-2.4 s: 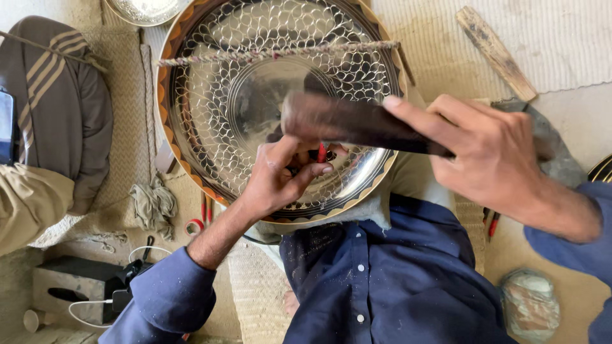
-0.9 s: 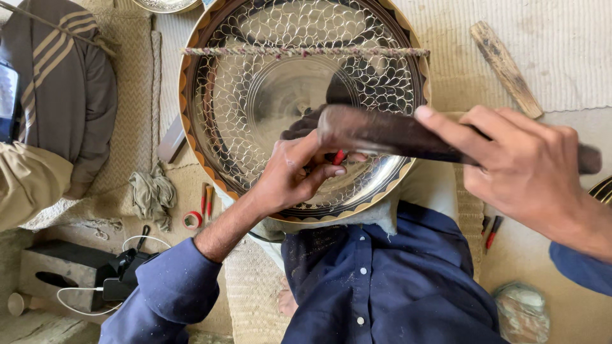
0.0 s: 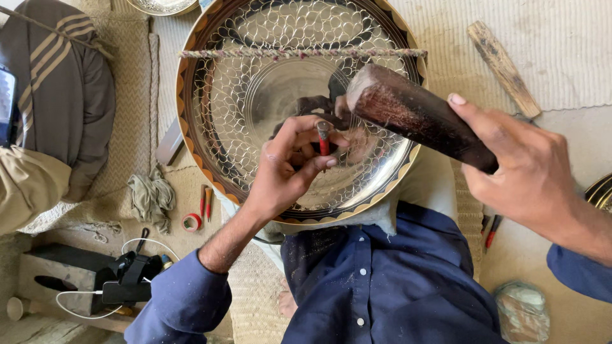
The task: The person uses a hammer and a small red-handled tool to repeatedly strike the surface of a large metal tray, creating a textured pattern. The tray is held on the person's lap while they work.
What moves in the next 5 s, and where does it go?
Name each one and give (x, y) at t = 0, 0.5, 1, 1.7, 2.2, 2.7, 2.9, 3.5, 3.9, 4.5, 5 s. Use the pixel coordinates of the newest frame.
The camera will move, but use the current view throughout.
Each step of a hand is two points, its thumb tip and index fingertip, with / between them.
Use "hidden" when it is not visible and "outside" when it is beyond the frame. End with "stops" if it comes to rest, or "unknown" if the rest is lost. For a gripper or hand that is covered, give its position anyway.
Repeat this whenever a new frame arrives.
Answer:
dark wooden mallet: (428, 121) (426, 96) (416, 122) (400, 83) (399, 85) (402, 109) (398, 92) (406, 72) (412, 121) (396, 106) (416, 69)
right hand: (467, 152)/(455, 96) (464, 126)/(473, 69) (465, 134)/(406, 90) (454, 126)/(414, 74) (448, 134)/(414, 71) (445, 127)/(418, 69) (448, 134)/(420, 63) (450, 132)/(414, 66) (460, 135)/(402, 89) (450, 142)/(421, 75) (444, 130)/(417, 67)

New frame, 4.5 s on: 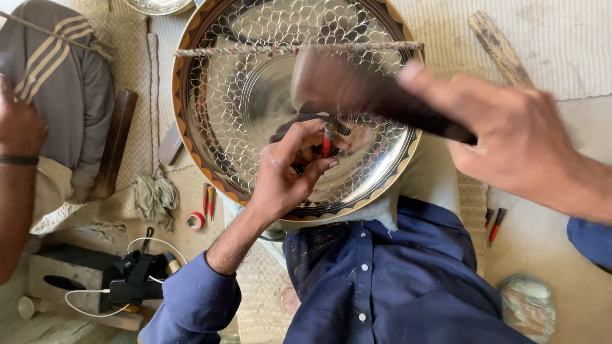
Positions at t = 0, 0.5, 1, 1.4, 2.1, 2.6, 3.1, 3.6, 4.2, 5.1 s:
dark wooden mallet: (394, 98) (414, 60) (407, 80) (419, 78) (402, 117) (429, 89) (425, 131) (412, 130) (420, 118) (491, 141)
small red-handled chisel: (327, 145) (325, 142) (328, 146) (326, 144) (330, 149) (332, 148) (332, 151) (330, 149) (324, 144) (337, 168)
left hand: (331, 161)/(326, 123) (329, 157)/(324, 121) (330, 162)/(328, 128) (329, 158)/(326, 123) (329, 163)/(329, 134) (329, 162)/(332, 131) (330, 163)/(333, 129) (331, 161)/(330, 136) (329, 155)/(325, 128) (336, 189)/(343, 147)
right hand: (451, 134)/(418, 65) (445, 122)/(414, 58) (445, 138)/(411, 70) (445, 140)/(440, 56) (451, 145)/(427, 91) (443, 150)/(430, 88) (454, 145)/(447, 85) (457, 145)/(421, 104) (464, 132)/(427, 92) (453, 209)/(473, 177)

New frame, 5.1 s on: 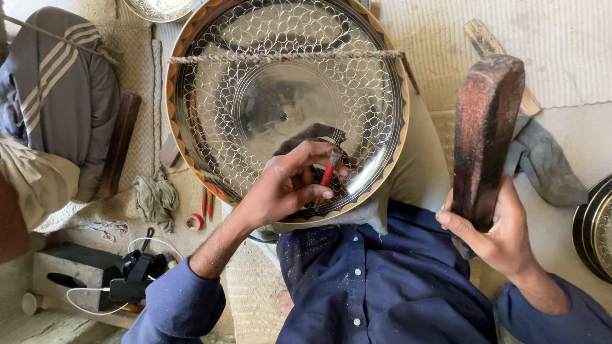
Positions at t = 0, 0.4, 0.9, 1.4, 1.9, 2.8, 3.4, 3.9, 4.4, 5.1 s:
dark wooden mallet: (483, 148) (522, 128) (425, 156) (428, 148) (452, 129) (428, 163) (406, 164) (450, 149) (467, 131) (404, 167)
small red-handled chisel: (328, 173) (332, 178) (332, 179) (334, 178) (337, 176) (336, 184) (332, 176) (331, 168) (335, 172) (332, 175)
left hand: (327, 194)/(335, 152) (328, 196)/(339, 155) (330, 197)/(342, 152) (330, 198)/(343, 156) (333, 198)/(346, 158) (333, 200)/(348, 159) (330, 198)/(341, 156) (335, 185)/(335, 142) stops
right hand: (444, 215)/(464, 184) (455, 216)/(507, 148) (435, 217)/(450, 148) (431, 216)/(444, 149) (431, 205)/(455, 137) (438, 226)/(453, 154) (443, 223)/(433, 156) (438, 222)/(466, 143) (451, 217)/(492, 132) (458, 221)/(433, 145)

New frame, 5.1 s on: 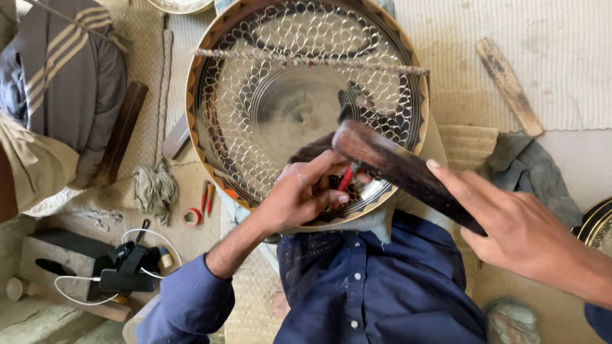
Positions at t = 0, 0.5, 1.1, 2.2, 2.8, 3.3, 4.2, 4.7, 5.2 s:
dark wooden mallet: (413, 177) (420, 170) (452, 146) (537, 148) (439, 177) (437, 178) (433, 180) (434, 177) (437, 175)
small red-handled chisel: (345, 180) (348, 177) (350, 178) (358, 177) stops
left hand: (345, 194)/(355, 152) (346, 195)/(359, 153) (342, 197)/(356, 156) (354, 196)/(363, 156) (352, 196)/(366, 156) (355, 196)/(369, 159) (353, 196)/(366, 158) (354, 196)/(368, 156) (351, 197)/(370, 162)
right hand: (463, 234)/(445, 158) (461, 226)/(454, 151) (464, 211)/(483, 139) (480, 216)/(527, 154) (478, 223)/(468, 156) (482, 220)/(477, 154) (489, 224)/(457, 171) (480, 225)/(458, 167) (473, 219)/(466, 151)

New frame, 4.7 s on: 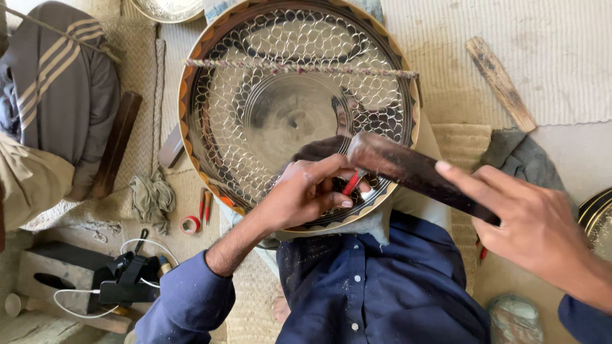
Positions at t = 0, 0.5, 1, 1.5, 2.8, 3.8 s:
dark wooden mallet: (427, 178) (429, 176) (439, 168) (441, 168) (457, 152) (513, 189)
left hand: (347, 200)/(360, 160) (345, 201)/(361, 166) (347, 204)/(360, 164) (346, 202)/(359, 164) (344, 204)/(359, 168) (231, 178)/(211, 160)
right hand: (475, 223)/(449, 167) (466, 217)/(456, 151) (468, 217)/(466, 148) (468, 212)/(467, 146) (466, 202)/(488, 132) (435, 202)/(463, 180)

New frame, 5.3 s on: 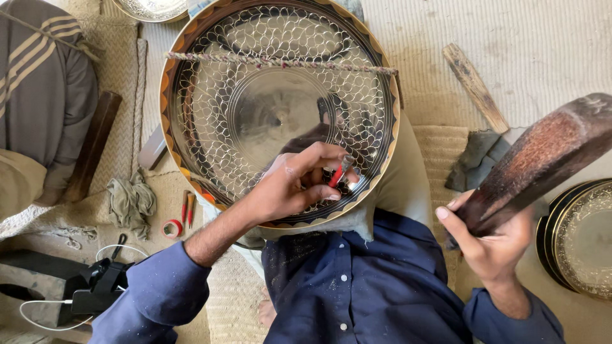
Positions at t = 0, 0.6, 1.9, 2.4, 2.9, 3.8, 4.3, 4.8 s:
dark wooden mallet: (526, 167) (435, 146) (493, 116) (423, 136) (422, 159) (417, 165) (421, 157) (410, 152)
right hand: (446, 209)/(485, 190) (442, 196)/(464, 138) (453, 187)/(501, 112) (448, 184)/(446, 114) (471, 184)/(423, 139) (466, 191)/(422, 145) (461, 184)/(418, 136) (449, 190)/(432, 131)

